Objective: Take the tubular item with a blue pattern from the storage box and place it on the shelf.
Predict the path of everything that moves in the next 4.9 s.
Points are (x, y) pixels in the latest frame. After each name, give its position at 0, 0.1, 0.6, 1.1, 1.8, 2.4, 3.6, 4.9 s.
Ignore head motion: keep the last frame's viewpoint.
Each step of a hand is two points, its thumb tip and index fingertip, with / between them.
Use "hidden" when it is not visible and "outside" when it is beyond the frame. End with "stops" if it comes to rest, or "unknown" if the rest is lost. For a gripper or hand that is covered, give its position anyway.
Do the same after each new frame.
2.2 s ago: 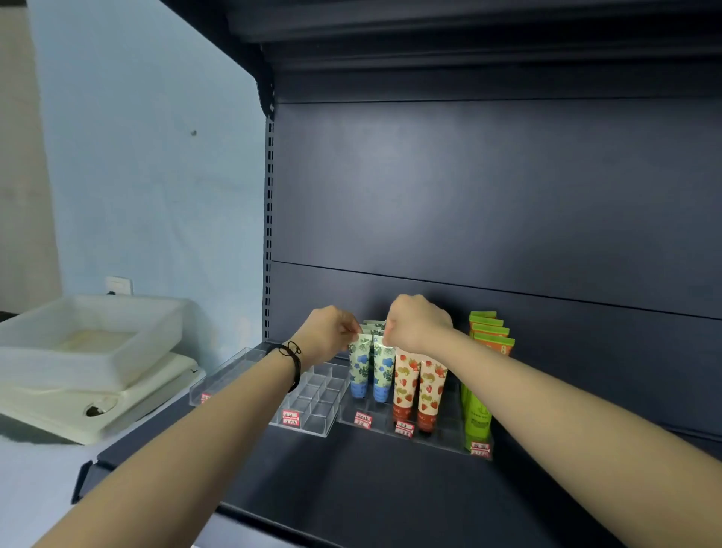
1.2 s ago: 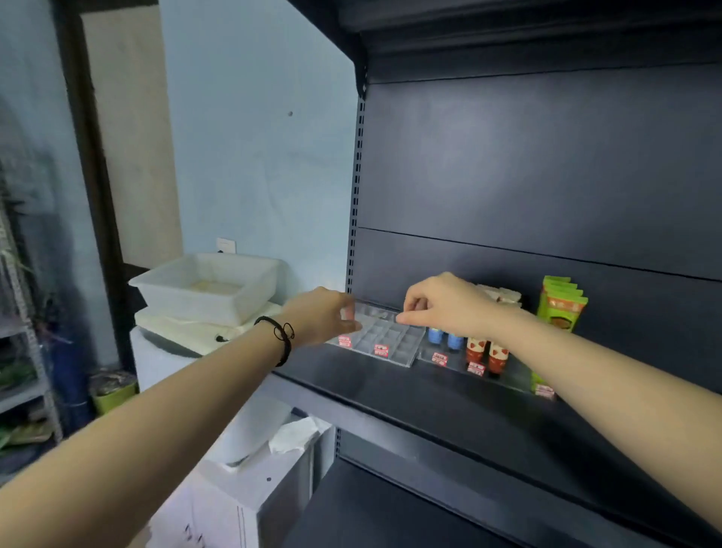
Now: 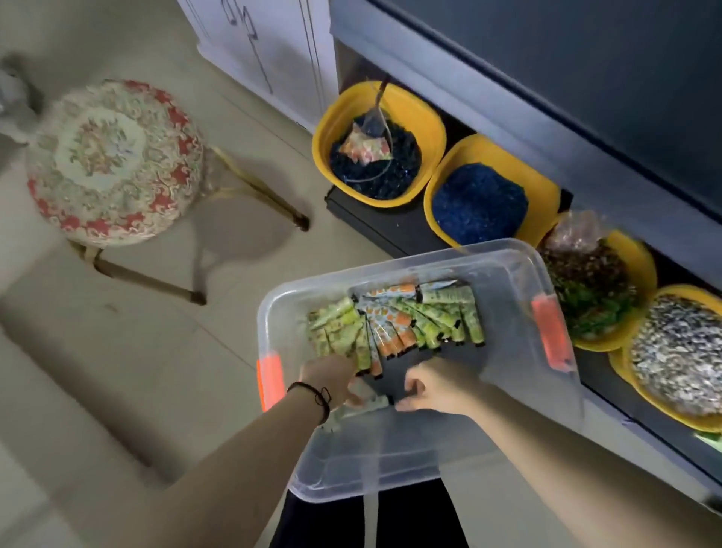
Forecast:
blue patterned tube: (334, 418) (334, 418) (335, 416) (361, 372) (372, 319) hidden hidden hidden
blue patterned tube: (368, 404) (368, 404) (364, 403) (415, 379) (435, 283) hidden hidden hidden
left hand: (363, 402)/(348, 379) (357, 411)/(351, 383) (324, 399)/(339, 401) (368, 367)/(365, 365) (368, 322)/(363, 303) unknown
right hand: (394, 404)/(409, 390) (391, 405)/(400, 387) (370, 411)/(375, 396) (429, 396)/(414, 369) (404, 276)/(417, 275) unknown

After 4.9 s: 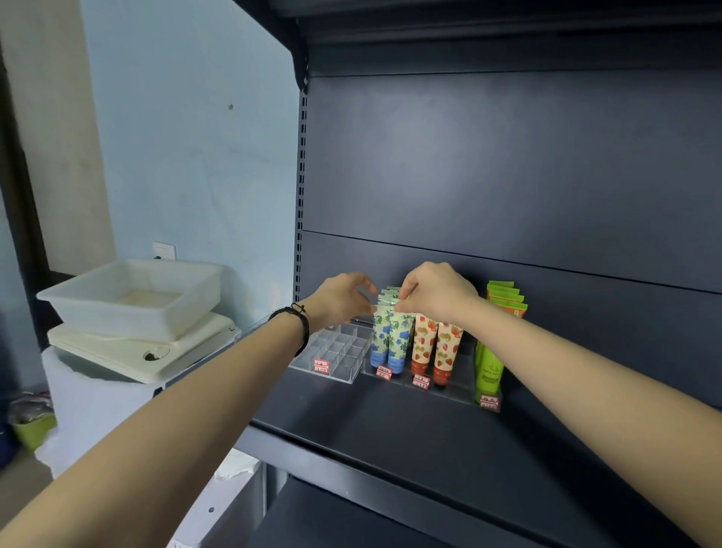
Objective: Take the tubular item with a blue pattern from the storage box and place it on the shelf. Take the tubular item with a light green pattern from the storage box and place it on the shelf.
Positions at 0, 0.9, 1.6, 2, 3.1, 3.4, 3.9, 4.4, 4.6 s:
left hand: (374, 307)/(376, 295) outside outside outside outside outside outside outside outside
right hand: (393, 306)/(399, 301) outside outside outside outside outside outside outside outside

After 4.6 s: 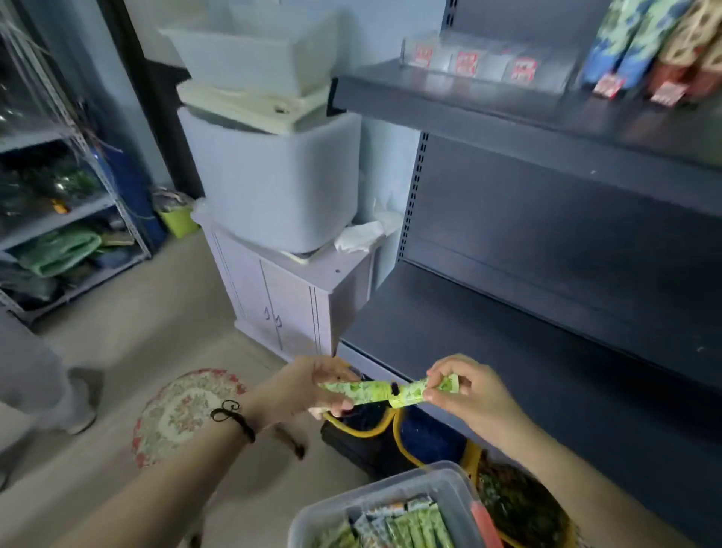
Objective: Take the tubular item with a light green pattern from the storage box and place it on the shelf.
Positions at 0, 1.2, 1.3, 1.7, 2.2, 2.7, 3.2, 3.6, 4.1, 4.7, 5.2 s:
light green patterned tube: (359, 392) outside outside outside (549, 8) (553, 5) stops
light green patterned tube: (423, 391) outside outside outside (579, 9) (582, 6) stops
left hand: (347, 410)/(351, 390) outside outside outside outside outside outside (429, 369)/(417, 349) (405, 540)/(391, 530) (399, 520)/(393, 511) (393, 527)/(399, 529)
right hand: (427, 399)/(429, 392) outside outside outside outside outside outside (477, 364)/(503, 365) (442, 536)/(451, 531) (408, 540)/(413, 536) (413, 527)/(419, 536)

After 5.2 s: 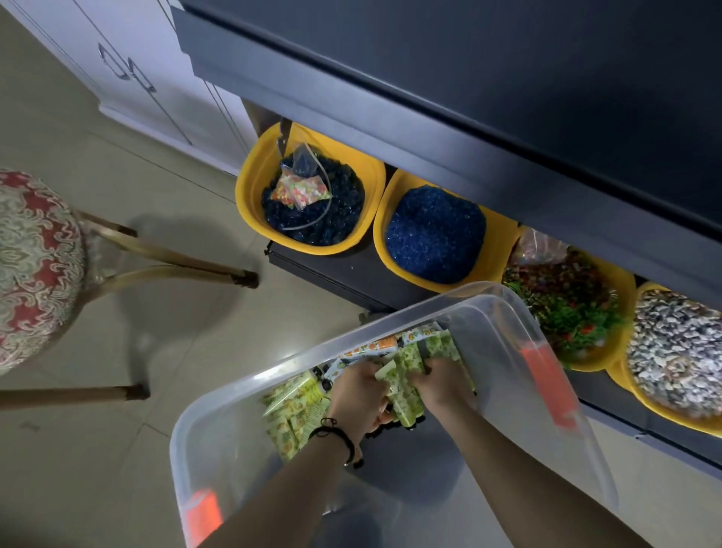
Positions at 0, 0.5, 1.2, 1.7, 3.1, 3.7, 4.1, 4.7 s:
light green patterned tube: (415, 373) (428, 384) hidden hidden hidden hidden hidden hidden
left hand: (379, 383)/(388, 386) (388, 368)/(390, 372) unknown
right hand: (409, 369)/(417, 377) (422, 393)/(428, 368) unknown

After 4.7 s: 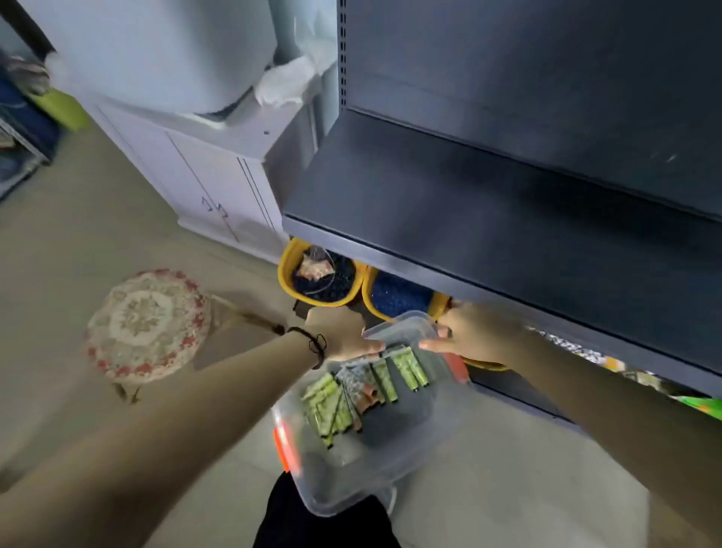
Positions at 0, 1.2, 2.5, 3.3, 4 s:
light green patterned tube: (384, 380) (387, 375) (305, 175) hidden outside
light green patterned tube: (405, 371) (400, 381) (377, 198) hidden outside
left hand: (390, 341)/(348, 344) (388, 373)/(381, 369) (306, 146)/(305, 153) unknown
right hand: (417, 338)/(457, 341) (396, 372)/(406, 376) (379, 188)/(384, 190) unknown

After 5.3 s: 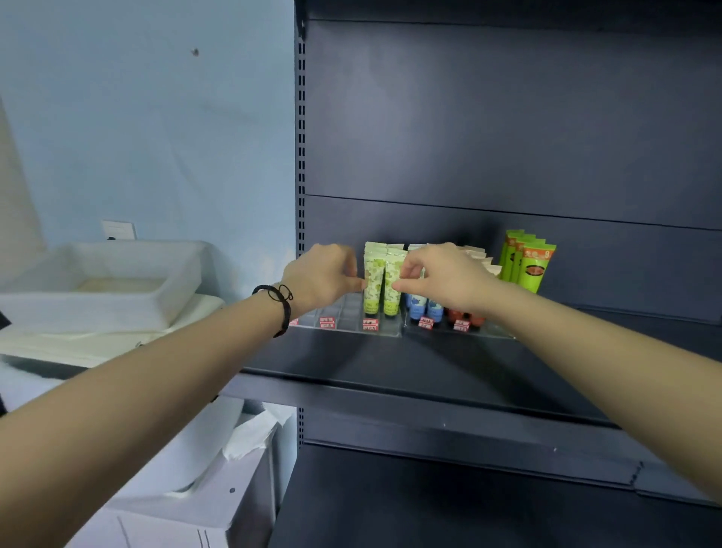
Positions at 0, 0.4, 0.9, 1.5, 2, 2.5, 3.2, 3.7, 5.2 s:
light green patterned tube: hidden hidden outside outside outside outside outside outside (369, 280)
light green patterned tube: hidden hidden outside outside outside outside outside outside (393, 282)
left hand: (367, 281)/(351, 278) (388, 514)/(348, 503) outside outside outside outside outside outside (366, 244)/(370, 251)
right hand: (390, 283)/(402, 281) (416, 533)/(437, 508) outside outside outside outside outside outside (407, 253)/(399, 262)

